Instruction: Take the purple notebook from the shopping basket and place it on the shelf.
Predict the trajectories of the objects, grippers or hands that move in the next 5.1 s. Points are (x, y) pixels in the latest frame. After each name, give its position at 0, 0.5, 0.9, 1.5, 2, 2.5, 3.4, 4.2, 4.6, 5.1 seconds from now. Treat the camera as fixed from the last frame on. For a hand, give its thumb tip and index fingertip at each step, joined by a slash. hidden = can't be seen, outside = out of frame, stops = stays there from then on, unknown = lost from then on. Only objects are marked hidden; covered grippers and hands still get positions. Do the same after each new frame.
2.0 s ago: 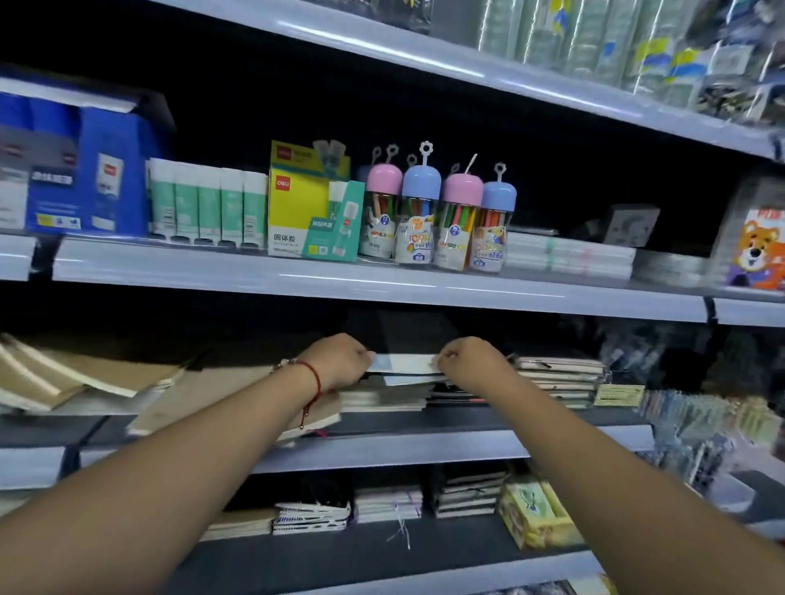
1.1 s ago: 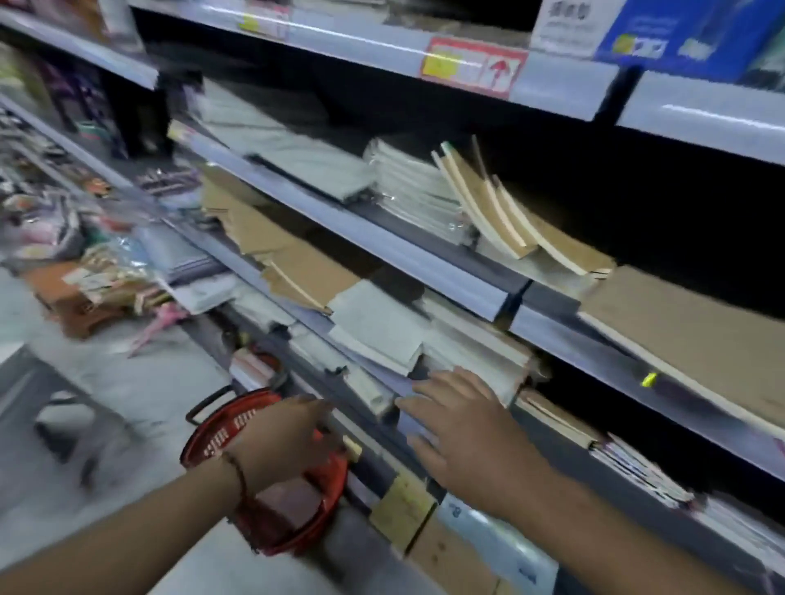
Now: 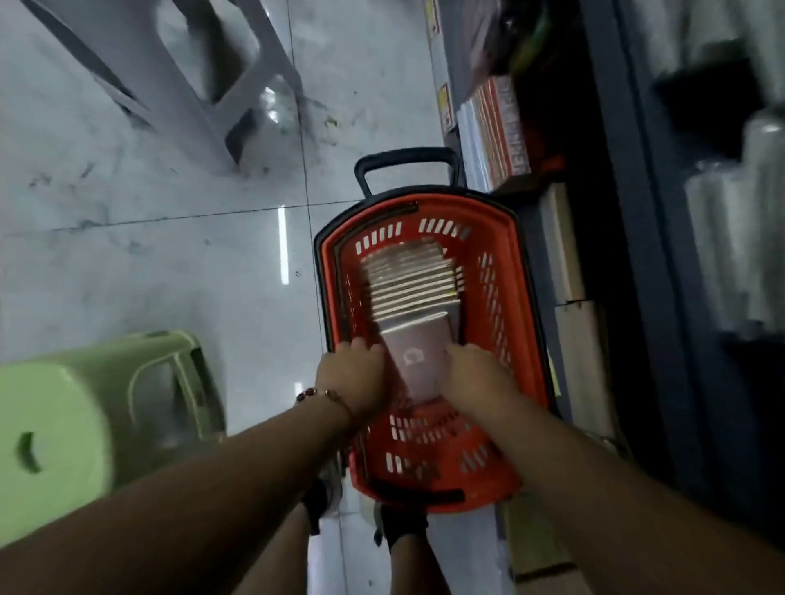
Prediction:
purple notebook with oval emblem: (420, 357) (431, 359) (426, 373) (497, 307) hidden hidden hidden hidden hidden hidden
left hand: (393, 377)/(380, 353) (417, 347)/(406, 330) (424, 360)/(415, 334) (419, 406)/(416, 306) unknown
right hand: (438, 373)/(444, 359) (436, 340)/(441, 320) (436, 367)/(449, 366) (666, 358)/(743, 384) unknown

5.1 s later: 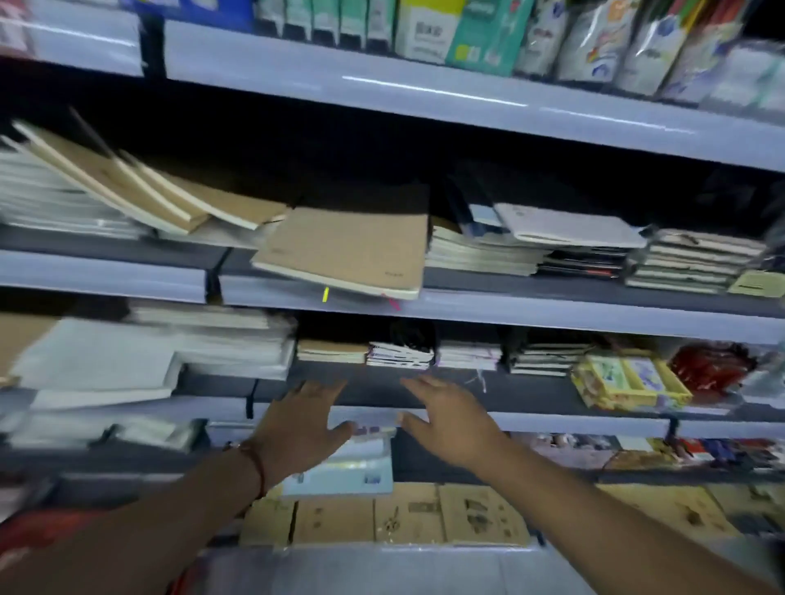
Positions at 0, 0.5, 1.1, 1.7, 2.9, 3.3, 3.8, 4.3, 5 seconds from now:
white notebook with blue band: outside outside outside outside (89, 590) (33, 575) outside (38, 429) (488, 389)
left hand: (356, 421)/(345, 370) outside outside outside outside outside outside outside (444, 445)/(452, 412)
right hand: (399, 411)/(403, 373) (141, 534)/(169, 488) outside (78, 584)/(73, 575) (49, 587)/(56, 586) outside outside (39, 457)/(40, 435) (567, 475)/(562, 433)

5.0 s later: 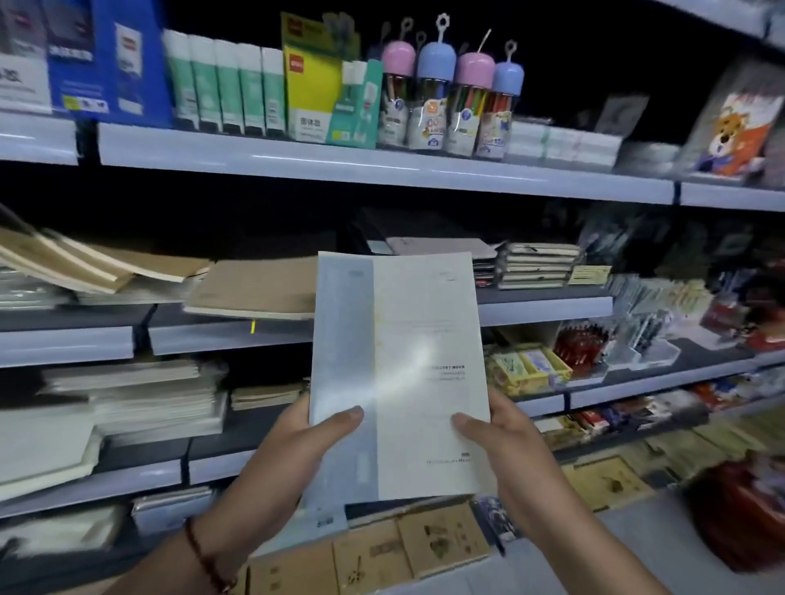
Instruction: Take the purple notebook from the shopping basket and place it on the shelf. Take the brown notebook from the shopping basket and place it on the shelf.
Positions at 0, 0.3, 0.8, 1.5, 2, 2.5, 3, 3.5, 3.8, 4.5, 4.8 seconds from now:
white notebook with blue band: (397, 375) (413, 291) (423, 243) (423, 242) (429, 244) stops
left hand: (361, 411)/(366, 390) (373, 334)/(376, 315) (385, 240)/(378, 240) (378, 240)/(376, 240) (210, 520)/(196, 507) outside outside outside outside outside outside
right hand: (456, 417)/(447, 388) (459, 320)/(449, 305) (465, 239)/(462, 225) (459, 245)/(463, 239) (266, 493)/(245, 477) outside outside outside outside outside outside

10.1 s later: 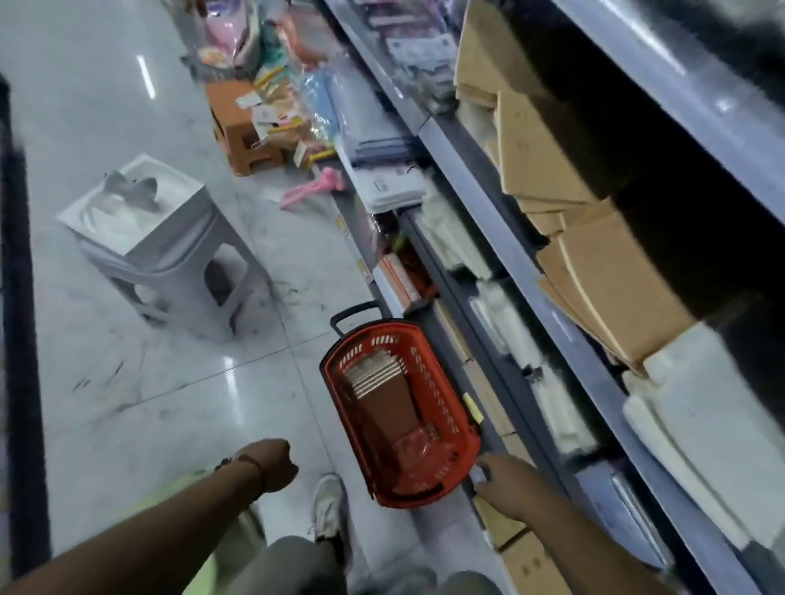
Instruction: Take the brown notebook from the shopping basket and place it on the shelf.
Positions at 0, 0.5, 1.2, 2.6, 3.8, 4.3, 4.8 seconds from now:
brown kraft notebook: (391, 411) (391, 411) (392, 411) (389, 330) outside hidden hidden
left hand: (297, 461)/(284, 457) (359, 413)/(353, 415) (383, 400)/(371, 391) (375, 347)/(375, 346) outside unknown
right hand: (473, 475)/(466, 482) (405, 409)/(409, 407) (397, 391)/(397, 379) (424, 298)/(431, 298) unknown

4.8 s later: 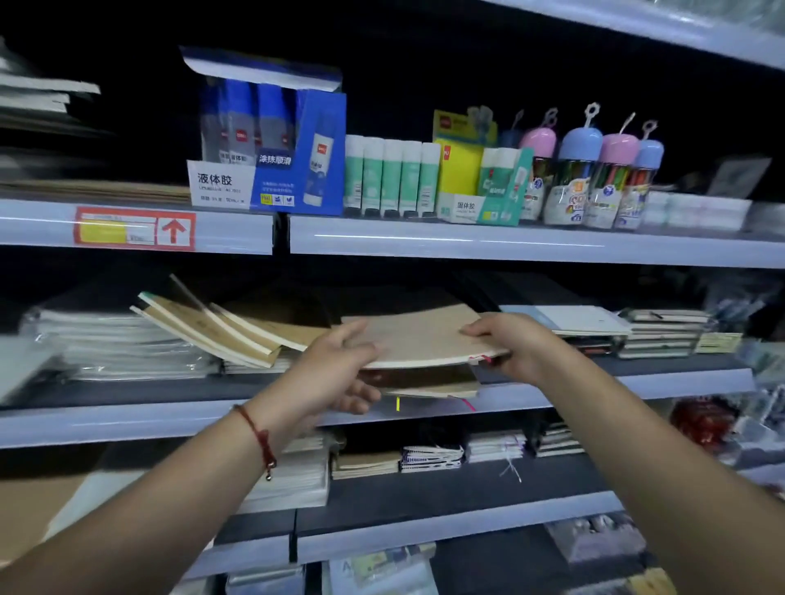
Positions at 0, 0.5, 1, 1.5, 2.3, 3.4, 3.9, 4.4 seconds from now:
left hand: (382, 347)/(372, 321) (401, 343)/(387, 333) (389, 348)/(381, 360) outside outside outside outside outside
right hand: (463, 334)/(463, 330) (440, 336)/(439, 340) (427, 347)/(428, 351) outside outside outside outside outside

